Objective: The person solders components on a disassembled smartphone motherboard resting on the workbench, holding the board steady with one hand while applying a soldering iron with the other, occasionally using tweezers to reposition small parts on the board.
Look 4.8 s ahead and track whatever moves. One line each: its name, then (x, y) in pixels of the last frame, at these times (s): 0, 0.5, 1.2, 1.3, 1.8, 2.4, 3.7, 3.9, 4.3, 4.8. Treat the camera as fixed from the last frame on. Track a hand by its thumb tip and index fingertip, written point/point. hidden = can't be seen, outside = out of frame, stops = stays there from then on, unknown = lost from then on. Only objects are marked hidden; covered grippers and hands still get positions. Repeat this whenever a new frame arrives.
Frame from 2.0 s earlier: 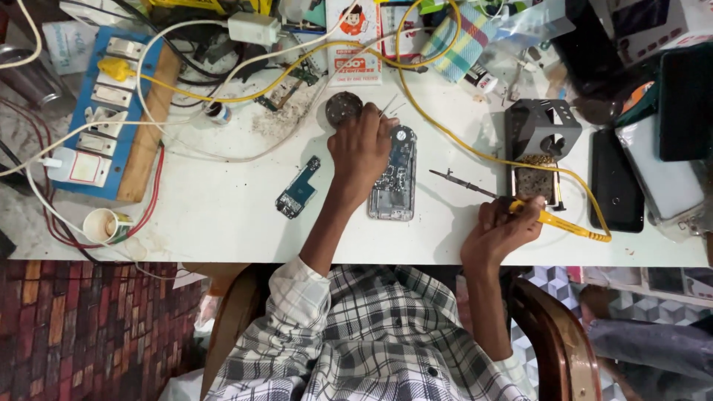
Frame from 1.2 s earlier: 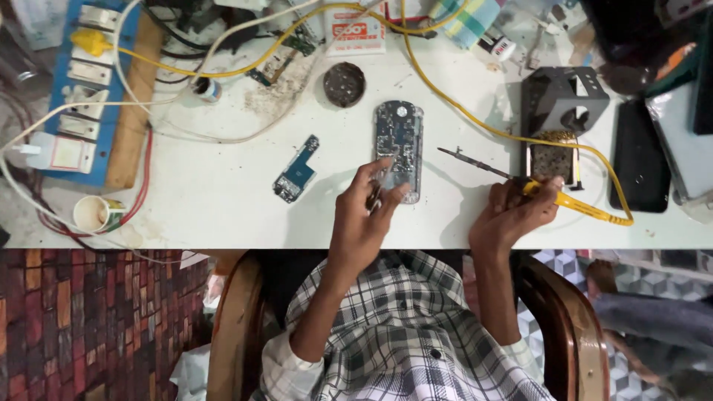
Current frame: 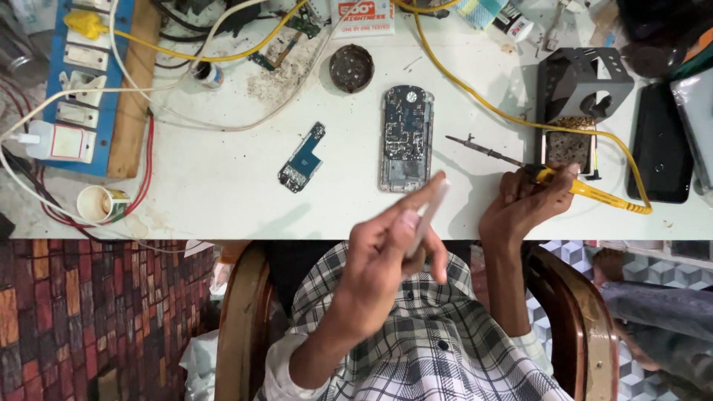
metal tweezers: (427, 219) (446, 264) (416, 232) (414, 229) (367, 170) (390, 69) (372, 153) (399, 178) (400, 172) (353, 151)
left hand: (412, 215)/(444, 183) (428, 250)/(466, 211) (402, 222)/(444, 217) (396, 223)/(439, 206) (355, 154)/(397, 179) (390, 70)/(418, 69) (374, 157)/(380, 155) (396, 178)/(410, 171) (401, 170)/(407, 159) (358, 153)/(359, 146)

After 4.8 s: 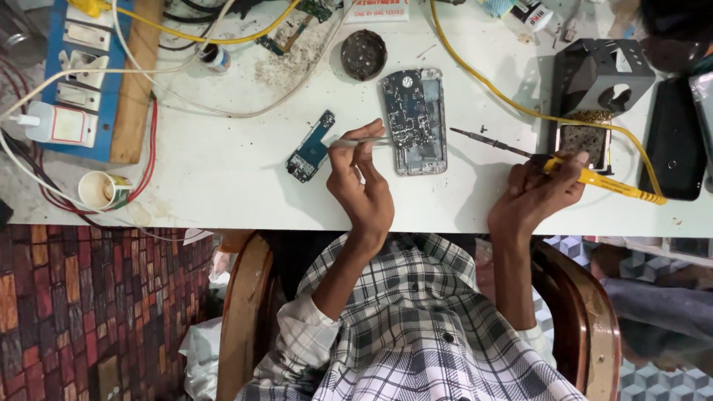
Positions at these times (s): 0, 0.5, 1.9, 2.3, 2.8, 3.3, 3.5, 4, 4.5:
metal tweezers: (361, 141) (367, 104) (407, 42) (400, 75) (410, 86) (412, 73) (439, 69) (412, 79) (405, 95)
opened smartphone with exposed motherboard: (417, 121) (422, 123) (434, 128) (431, 125) (432, 125) (423, 126) stops
left hand: (366, 143)/(367, 137) (370, 104)/(376, 97) (404, 43)/(426, 21) (399, 67)/(415, 53) (434, 107)/(401, 67) (431, 92)/(410, 58) (432, 83)/(435, 87) (412, 92)/(424, 79) (411, 100)/(414, 88)

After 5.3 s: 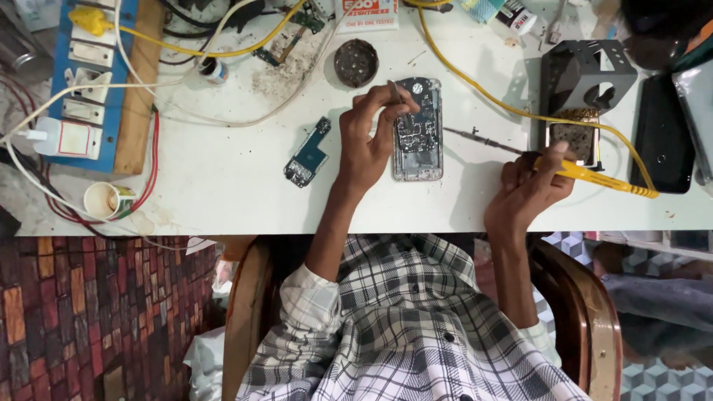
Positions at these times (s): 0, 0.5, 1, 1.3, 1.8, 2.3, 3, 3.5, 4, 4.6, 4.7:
metal tweezers: (399, 96) (391, 95) (396, 100) (384, 99) (388, 105) (392, 98) (397, 100) (374, 62) (386, 63) (392, 106) (392, 103)
left hand: (400, 103)/(407, 98) (393, 99)/(398, 94) (404, 107)/(406, 96) (402, 102)/(406, 83) (393, 103)/(407, 81) (388, 108)/(410, 82) (389, 109)/(419, 79) (392, 50)/(408, 35) (383, 59)/(399, 46) (392, 101)/(404, 85) (394, 103)/(408, 88)
right hand: (565, 145)/(545, 168) (567, 143)/(545, 157) (547, 139)/(538, 158) (547, 141)/(541, 154) (543, 137)/(539, 152) (556, 136)/(540, 156) (547, 137)/(534, 156) (538, 137)/(530, 152) stops

